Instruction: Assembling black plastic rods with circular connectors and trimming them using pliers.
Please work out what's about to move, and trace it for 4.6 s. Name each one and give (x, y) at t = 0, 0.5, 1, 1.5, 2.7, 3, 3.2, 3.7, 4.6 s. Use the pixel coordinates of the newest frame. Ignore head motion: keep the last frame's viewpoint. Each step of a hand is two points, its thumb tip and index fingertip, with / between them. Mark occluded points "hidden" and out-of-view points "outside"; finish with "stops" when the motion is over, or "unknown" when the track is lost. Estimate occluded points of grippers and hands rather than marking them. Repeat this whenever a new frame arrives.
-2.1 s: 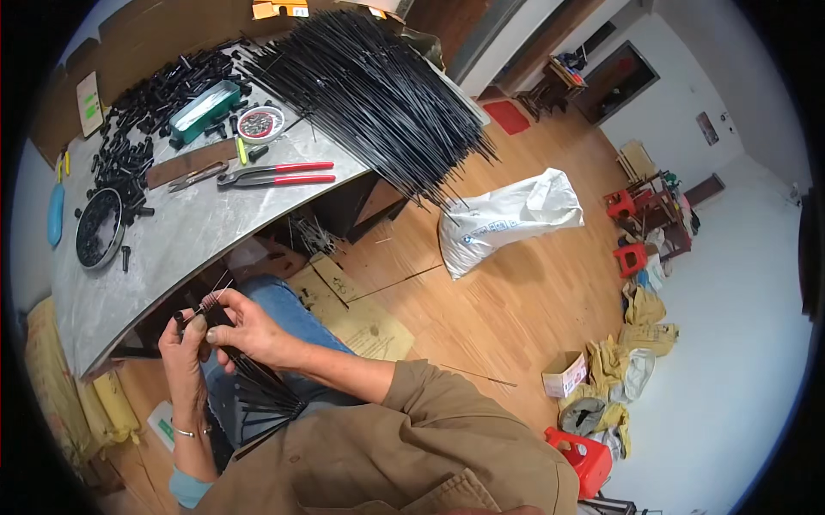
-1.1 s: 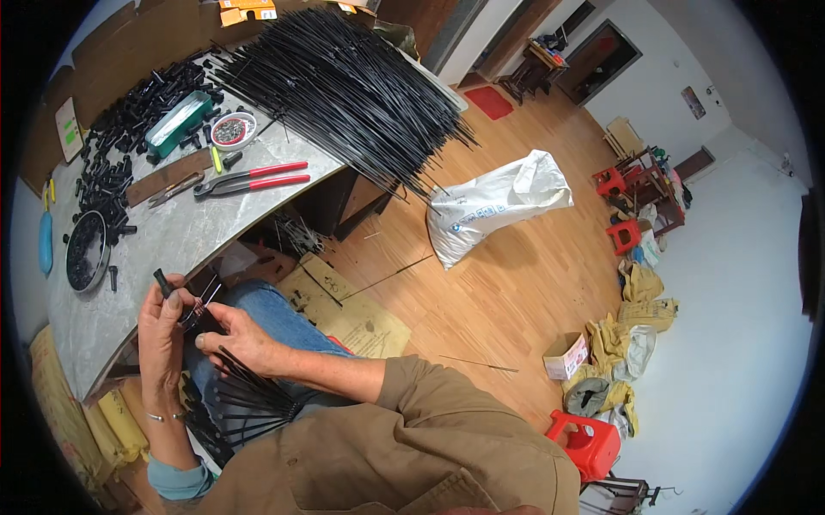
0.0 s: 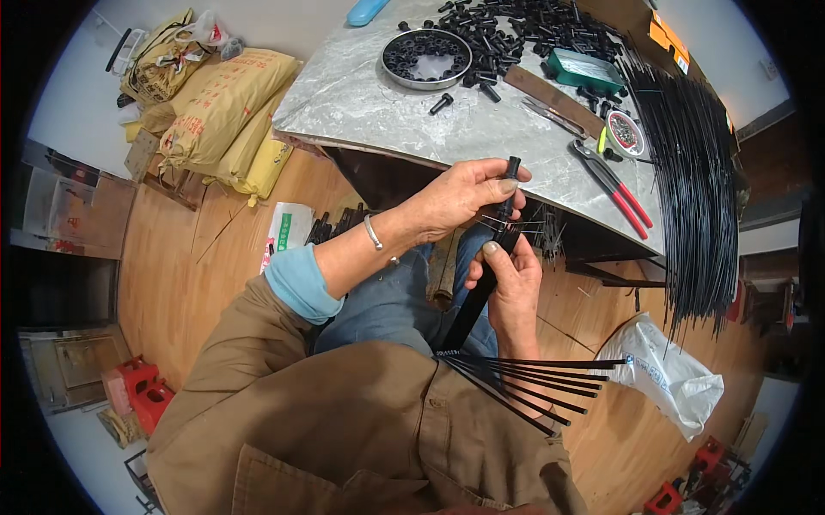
bundle of black rods: (469, 313) (468, 311) (468, 309) (469, 309) (474, 304) (474, 304) (475, 303) (474, 302) (493, 292)
black circular connector: (509, 188) (500, 186) (502, 188) (502, 193) (502, 196) (503, 199) (507, 199) (509, 206) (523, 193)
left hand: (517, 184)/(530, 180) (519, 182)/(520, 159) (514, 187)/(528, 155) (511, 192)/(527, 161) (496, 217)/(496, 199) (495, 239)/(499, 216) (498, 237)/(504, 213) (495, 246)/(510, 224) (516, 313)/(530, 277)

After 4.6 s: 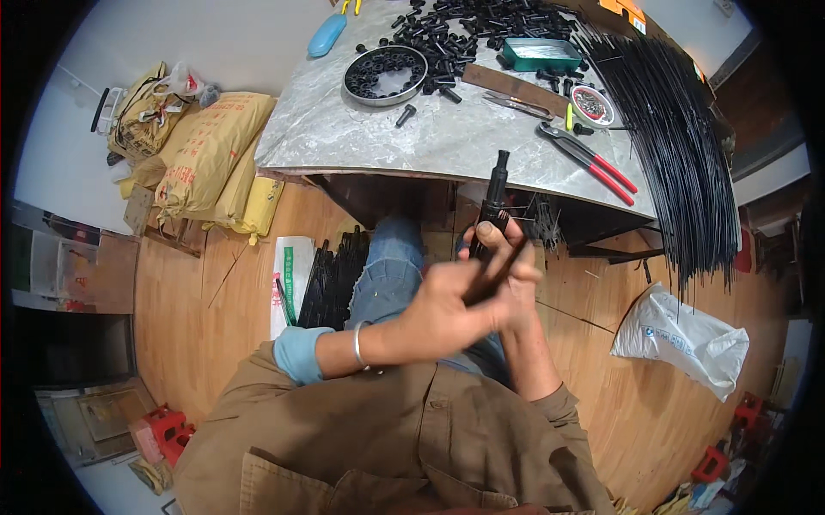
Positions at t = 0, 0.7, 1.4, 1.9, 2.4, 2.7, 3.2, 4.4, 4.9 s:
bundle of black rods: (482, 283) (454, 258) (454, 259) (456, 263) stops
black circular connector: (496, 184) (482, 172) (475, 172) (481, 180) (472, 181) (468, 179) (472, 183) (472, 189) (482, 192)
left hand: (504, 299)/(514, 262) (476, 205)/(474, 191) (467, 209)/(467, 190) (471, 217)/(471, 194) (472, 215)/(470, 197) (466, 211)/(465, 195) (462, 212)/(467, 196) (465, 219)/(471, 206) (470, 221)/(483, 212)
right hand: (489, 225)/(483, 218) (476, 217)/(486, 205) (461, 223)/(471, 243) (467, 224)/(476, 242) (460, 227)/(467, 247) (455, 229)/(464, 248) (460, 228)/(471, 248) (462, 235)/(470, 247) (464, 243)/(478, 252)

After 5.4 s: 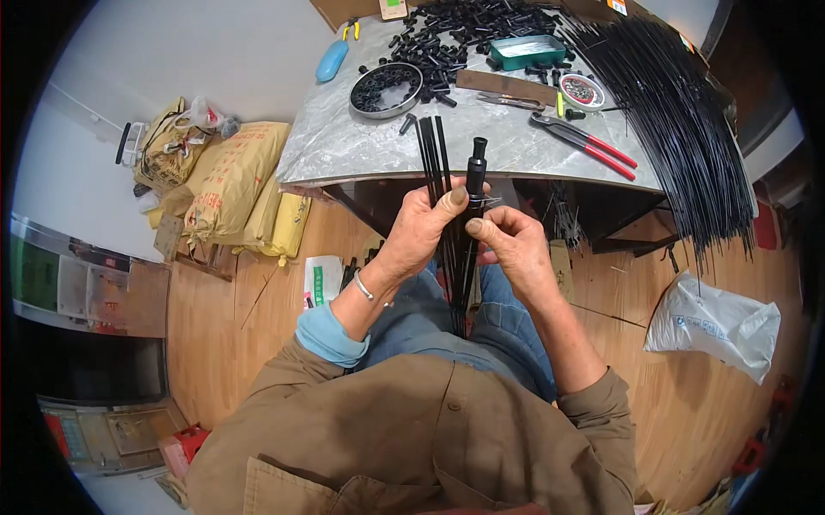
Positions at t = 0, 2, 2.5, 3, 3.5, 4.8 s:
right hand: (468, 223)/(479, 233) (468, 222)/(472, 230) (465, 226)/(474, 238) (465, 226)/(478, 238) (457, 218)/(470, 196) (490, 192)/(496, 195)

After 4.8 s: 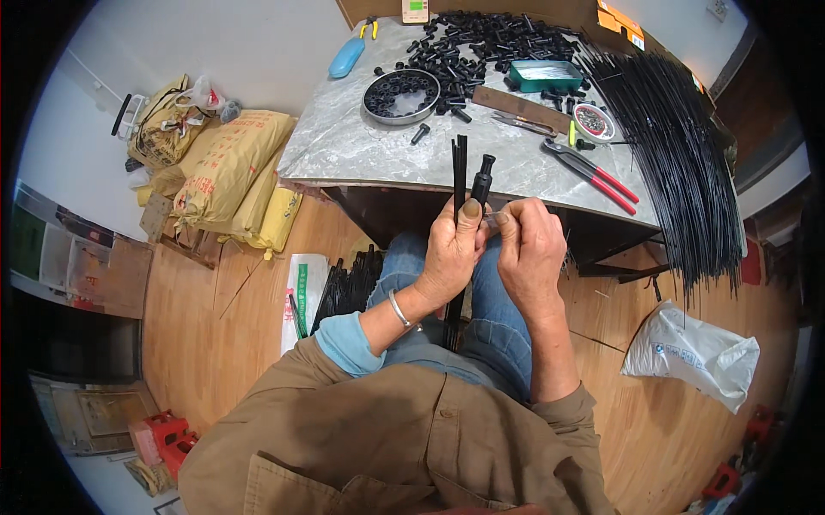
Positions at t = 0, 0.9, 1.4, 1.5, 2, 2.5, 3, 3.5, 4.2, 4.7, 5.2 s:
black circular connector: (482, 183) (480, 190) (470, 176) (474, 176) (466, 174) (470, 174) (478, 183) (486, 191) (484, 196) (489, 194) (488, 188)
red-handled pliers: (589, 171) (584, 166) (585, 188) (573, 208) (538, 232) (520, 239) (518, 266) (516, 300) (519, 298) (512, 299) (535, 262)
left hand: (475, 200)/(488, 215) (475, 217)/(491, 221) (464, 197)/(480, 216) (468, 197)/(483, 217) (460, 196)/(477, 216) (468, 194)/(479, 215) (465, 201)/(486, 226) (469, 207)/(486, 236) (466, 213)/(487, 245) (465, 206)/(494, 240) (474, 204)/(492, 236)
right hand: (503, 214)/(508, 218) (586, 177)/(595, 178) (589, 205)/(587, 205) (578, 225)/(569, 221) (530, 267)/(542, 259) (552, 267)/(552, 249) (533, 302)/(533, 292) (531, 316)/(531, 324) (527, 307)/(507, 316) (521, 311)/(518, 338) (567, 293)/(577, 267)

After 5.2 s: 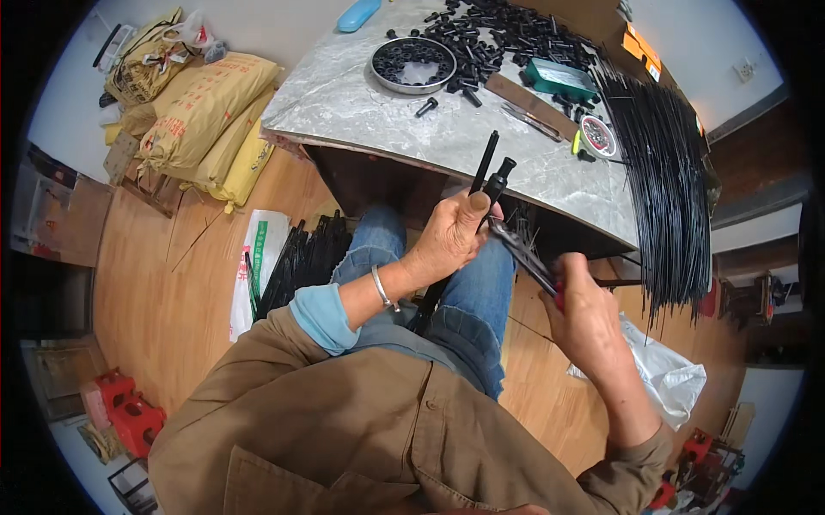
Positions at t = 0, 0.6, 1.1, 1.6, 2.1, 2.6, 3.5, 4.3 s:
bundle of black rods: (456, 242) (456, 240) (463, 246) (466, 246) (460, 247) (449, 245) (456, 243) (452, 212)
black circular connector: (498, 182) (495, 179) (500, 184) (504, 193) (504, 198) (494, 188) (506, 191) (484, 159)
red-handled pliers: (532, 265) (540, 261) (519, 289) (517, 284) (530, 277) (527, 272) (500, 302) (598, 130)
left hand: (484, 196)/(489, 230) (506, 205)/(490, 223) (507, 203)/(498, 224) (499, 206)/(496, 234) (500, 208)/(495, 237) (491, 202)/(491, 230) (494, 194)/(500, 241) (477, 163)/(486, 193)
right hand: (552, 298)/(567, 275) (561, 291)/(571, 272) (515, 324)/(516, 309) (524, 332)/(529, 318) (543, 308)/(544, 290) (525, 312)/(520, 303) (497, 301)/(477, 329) (599, 137)/(608, 138)

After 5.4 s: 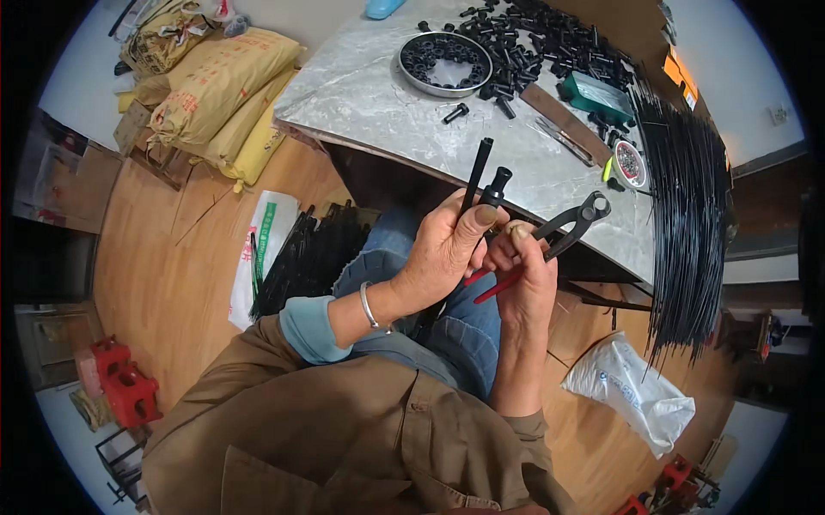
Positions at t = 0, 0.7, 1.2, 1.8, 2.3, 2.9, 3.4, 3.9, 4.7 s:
bundle of black rods: (455, 245) (461, 271) (448, 251) stops
black circular connector: (494, 192) (506, 213) (487, 188) (490, 190) stops
red-handled pliers: (548, 239) (553, 229) (532, 238) stops
left hand: (491, 209)/(502, 225) (505, 236)/(511, 229) (480, 202)/(492, 215) (482, 204)/(497, 220) (484, 208)/(498, 220) stops
right hand: (523, 227)/(516, 242) (526, 223)/(517, 224) (500, 227)/(490, 240) (501, 225)/(490, 232) (499, 228)/(488, 230) (500, 228)/(489, 233) stops

